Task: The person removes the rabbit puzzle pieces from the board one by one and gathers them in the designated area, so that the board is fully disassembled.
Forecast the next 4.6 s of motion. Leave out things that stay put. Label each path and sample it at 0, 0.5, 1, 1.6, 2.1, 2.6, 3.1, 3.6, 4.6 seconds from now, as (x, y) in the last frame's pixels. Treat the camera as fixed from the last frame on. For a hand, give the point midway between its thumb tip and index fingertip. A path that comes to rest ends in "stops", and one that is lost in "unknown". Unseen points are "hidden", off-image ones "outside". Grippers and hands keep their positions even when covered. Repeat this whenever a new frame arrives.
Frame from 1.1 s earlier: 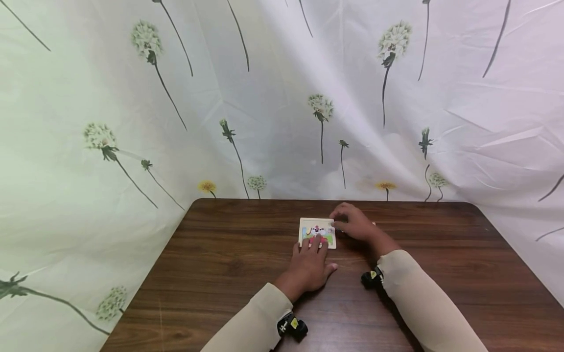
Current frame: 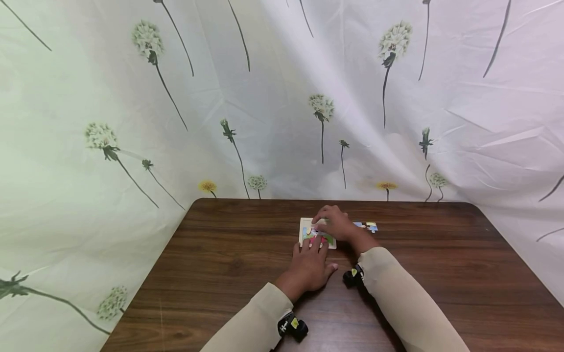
light blue and green puzzle piece: (306, 232) (306, 232) (306, 232) (307, 231) (309, 230) (316, 230) (325, 230) (334, 231) (345, 235)
right hand: (302, 226) (300, 229) (300, 230) (300, 227) (302, 226) (310, 225) (319, 226) (328, 227) (338, 231)

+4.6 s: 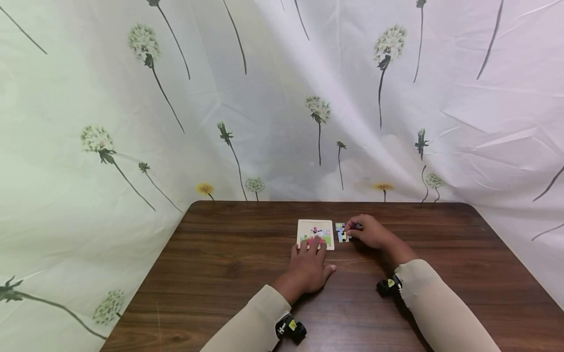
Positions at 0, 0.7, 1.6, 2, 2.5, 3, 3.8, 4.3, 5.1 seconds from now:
right hand: (335, 232) (334, 238) (334, 236) (331, 232) (320, 232) (313, 230) (305, 229) stops

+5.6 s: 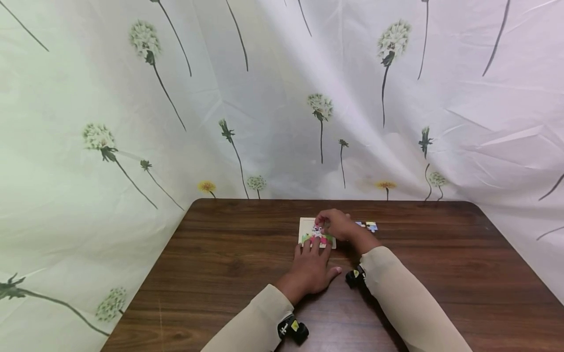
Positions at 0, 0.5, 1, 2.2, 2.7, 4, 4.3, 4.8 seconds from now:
white and pink rabbit face puzzle piece: (317, 231) (317, 231) (317, 231) (325, 229) (334, 232) (360, 235) stops
right hand: (308, 228) (307, 228) (307, 226) (315, 224) (323, 226) (350, 231) stops

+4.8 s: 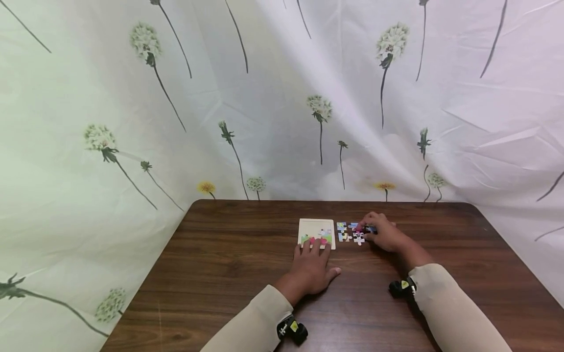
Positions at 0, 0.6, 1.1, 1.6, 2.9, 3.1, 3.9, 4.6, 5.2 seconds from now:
right hand: (349, 233) (349, 232) (350, 232) (341, 228) (320, 229) stops

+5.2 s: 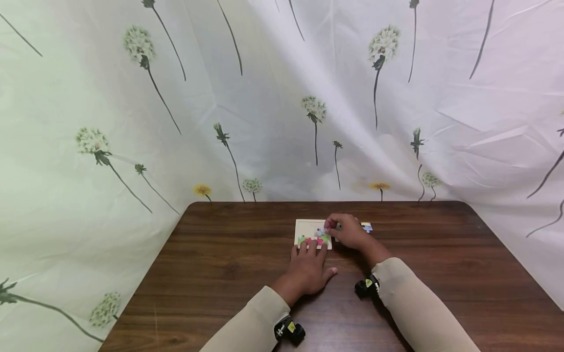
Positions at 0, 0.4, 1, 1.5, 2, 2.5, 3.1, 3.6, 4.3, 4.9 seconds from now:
light blue and white puzzle piece: (322, 233) (321, 232) (328, 230) (341, 228) (352, 229) (357, 233) (367, 233) (368, 235) stops
right hand: (315, 230) (315, 228) (321, 226) (334, 227) (345, 229) (351, 230) (359, 231) (362, 232) (361, 234) (360, 237)

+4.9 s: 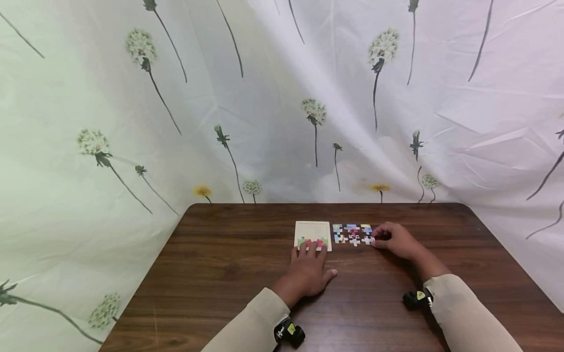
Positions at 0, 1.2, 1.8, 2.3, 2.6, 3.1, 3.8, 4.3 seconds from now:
left hand: (320, 257) (302, 241) (293, 238) stops
right hand: (360, 239) (361, 231) (350, 228) (332, 229) (320, 230) (304, 232) (296, 235) (295, 237)

